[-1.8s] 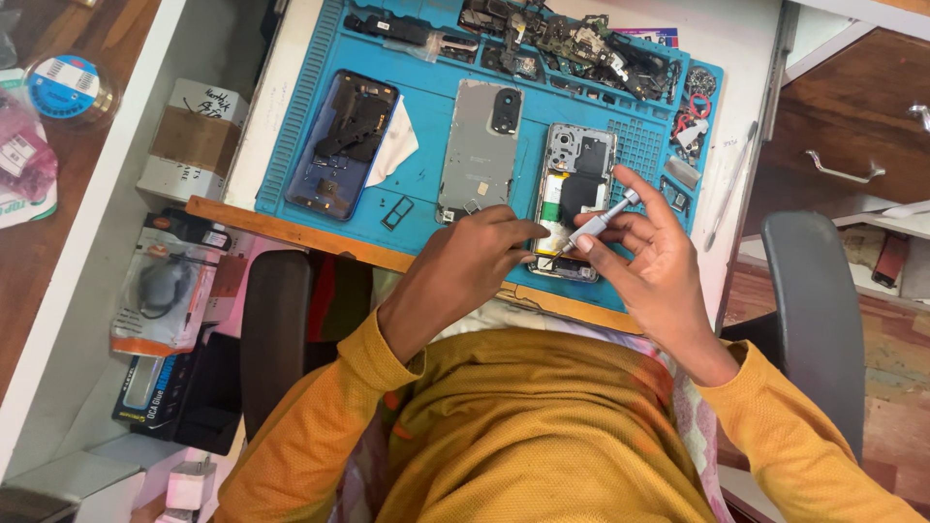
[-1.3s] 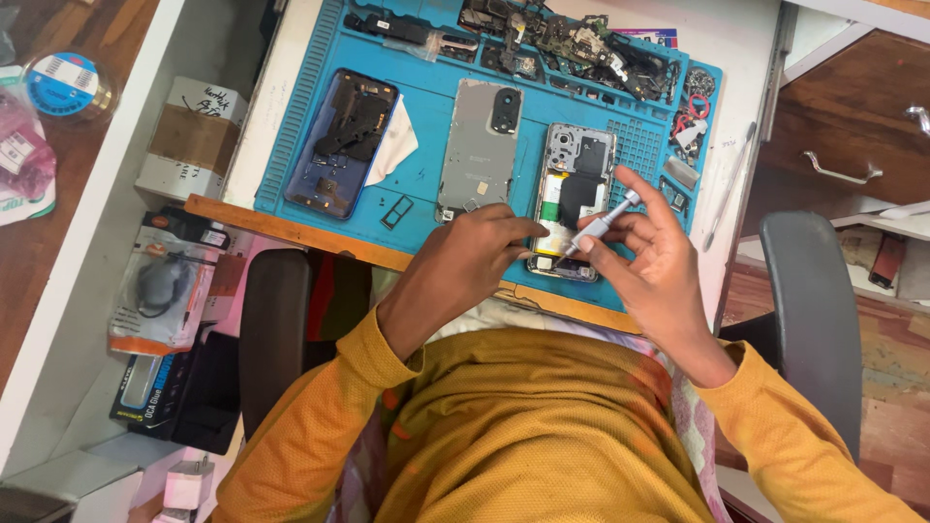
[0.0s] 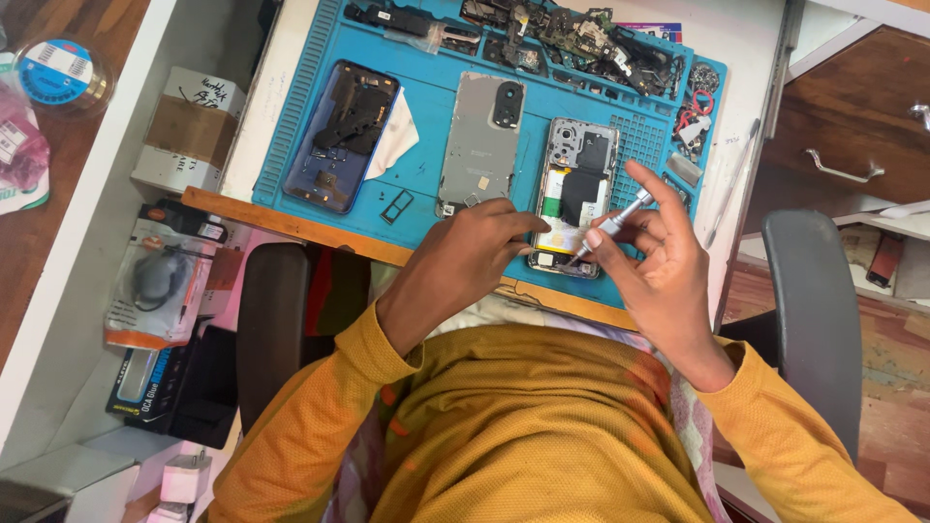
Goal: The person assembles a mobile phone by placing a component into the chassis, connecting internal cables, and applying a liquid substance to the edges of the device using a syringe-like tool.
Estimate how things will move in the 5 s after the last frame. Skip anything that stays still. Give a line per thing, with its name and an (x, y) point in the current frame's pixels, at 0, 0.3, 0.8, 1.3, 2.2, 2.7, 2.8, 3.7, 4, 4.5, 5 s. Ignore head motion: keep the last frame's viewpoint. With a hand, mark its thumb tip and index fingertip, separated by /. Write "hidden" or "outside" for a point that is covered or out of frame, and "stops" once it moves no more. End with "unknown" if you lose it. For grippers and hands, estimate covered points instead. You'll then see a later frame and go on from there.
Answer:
light gray precision screwdriver: (612, 225) (615, 225) (613, 222) (618, 221) (615, 235) (589, 252) (585, 253) (563, 262) (562, 262) (546, 257) (567, 249)
left hand: (528, 251)/(542, 229) (536, 264)/(545, 248) (556, 269)/(553, 263) (556, 265)/(560, 258) (503, 226)/(522, 197) (520, 250)/(533, 240) (517, 252)/(532, 241) (515, 248)/(534, 236) (511, 248)/(530, 239) stops
right hand: (592, 237)/(630, 164) (602, 234)/(639, 162) (604, 226)/(641, 160) (607, 228)/(655, 159) (592, 252)/(644, 176) (579, 256)/(599, 200) (578, 257)/(589, 207) (605, 271)/(560, 242) (596, 275)/(561, 252) (595, 257)/(547, 237) (603, 256)/(560, 214)

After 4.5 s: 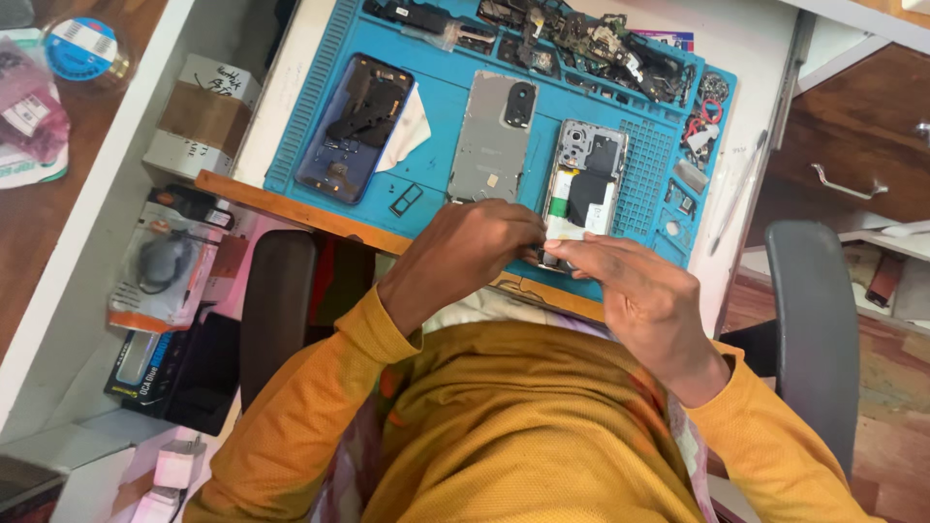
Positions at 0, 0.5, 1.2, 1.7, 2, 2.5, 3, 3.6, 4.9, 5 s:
light gray precision screwdriver: (555, 259) (577, 251) (564, 104) (502, 96) (533, 92) (654, 217) (643, 231) (644, 230) (611, 261) (611, 260)
left hand: (523, 248)/(537, 238) (523, 243)/(535, 238) (568, 284)/(549, 265) (568, 279)/(550, 265) (566, 275)/(547, 263) (570, 298)/(553, 266) (581, 294)/(551, 267) (557, 268)/(557, 257) (524, 226)/(551, 217) (523, 228)/(549, 218)
right hand: (604, 260)/(558, 238) (611, 260)/(572, 216) (550, 119)/(593, 35) (490, 108)/(523, 26) (521, 100)/(559, 27) (647, 224)/(682, 165) (641, 231)/(667, 174) (638, 235)/(671, 171) (614, 266)/(603, 234) (616, 268)/(606, 238)

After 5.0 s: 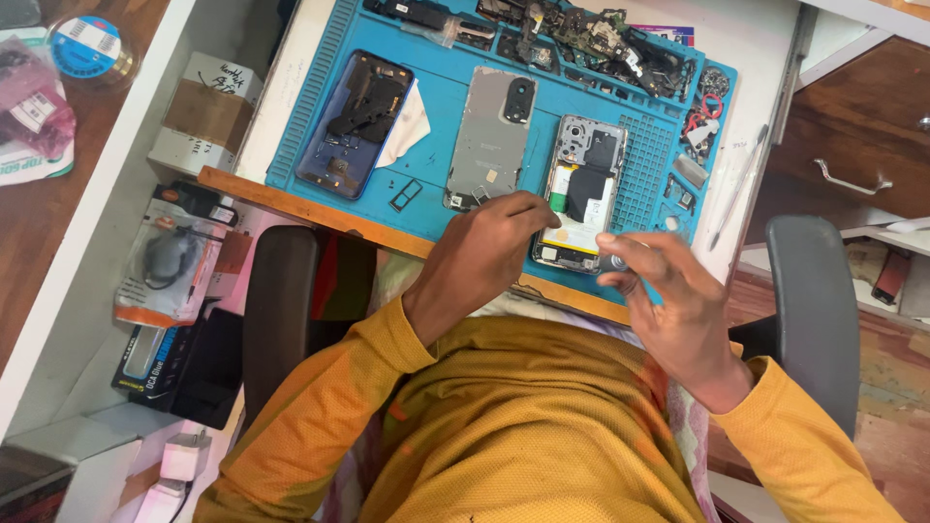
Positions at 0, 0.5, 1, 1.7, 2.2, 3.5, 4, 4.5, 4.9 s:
light gray precision screwdriver: (613, 261) (619, 257) (617, 258) (612, 262) (614, 255) (523, 141) (600, 216) (582, 217) (579, 218)
left hand: (526, 229)/(552, 219) (524, 230)/(555, 218) (522, 233)/(554, 219) (531, 234)/(556, 227) (549, 263)/(571, 251) (547, 313)/(555, 293) (534, 304)/(522, 263) stops
right hand: (618, 270)/(608, 239) (635, 261)/(620, 235) (630, 272)/(612, 239) (637, 264)/(603, 233) (625, 252)/(609, 218) (521, 149)/(537, 76) (588, 239)/(621, 156) (573, 241)/(600, 159) (571, 243)/(597, 159)

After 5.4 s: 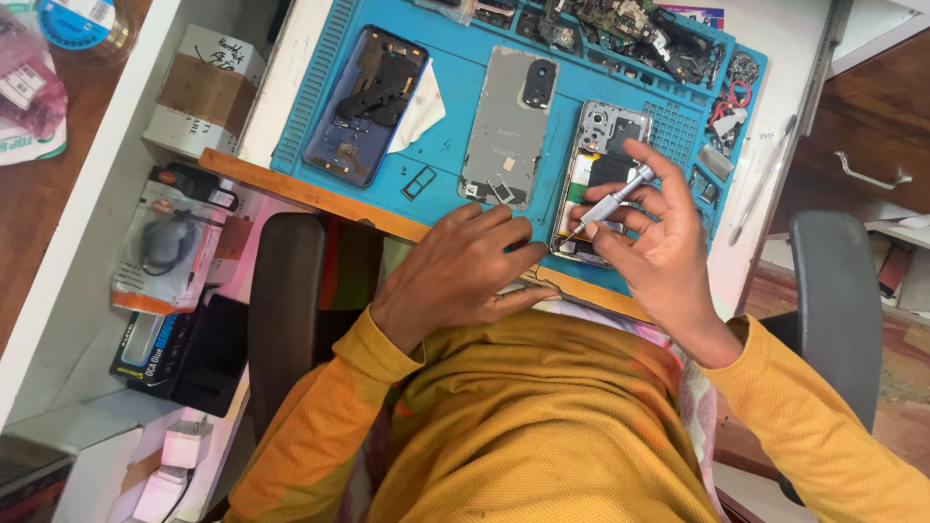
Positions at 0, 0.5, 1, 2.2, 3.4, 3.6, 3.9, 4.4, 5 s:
light gray precision screwdriver: (603, 208) (607, 207) (609, 208) hidden (581, 235) stops
right hand: (592, 233)/(629, 146) (590, 229)/(630, 145) (593, 230)/(634, 143) (599, 251)/(559, 230) (596, 231)/(574, 214) (585, 259)/(542, 248) (578, 248)/(545, 238) (589, 235)/(568, 216) (598, 240)/(566, 229)

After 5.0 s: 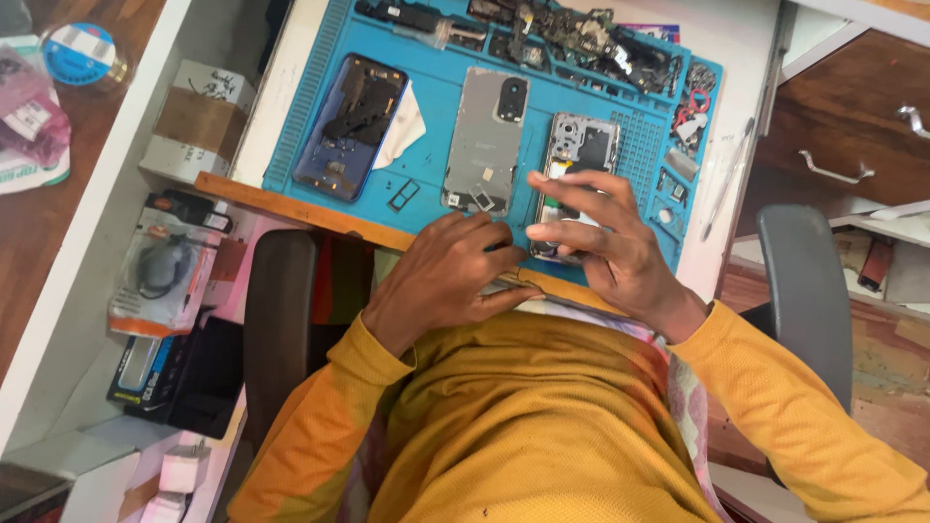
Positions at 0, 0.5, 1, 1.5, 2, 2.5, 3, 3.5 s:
light gray precision screwdriver: (551, 239) (553, 239) (546, 240) (579, 93) outside (606, 28) (603, 164) (617, 175)
left hand: (532, 301)/(514, 261) (533, 304)/(511, 265) (534, 302)/(516, 260) (534, 305)/(525, 254) (530, 302)/(525, 257) (527, 303)/(519, 255) (565, 211)/(555, 191) (570, 211)/(552, 210)
right hand: (571, 240)/(536, 229) (580, 227)/(550, 211) (566, 236)/(537, 215) (570, 113)/(615, 31) (500, 4)/outside (603, 43)/outside (606, 171)/(634, 106) (620, 181)/(646, 123)

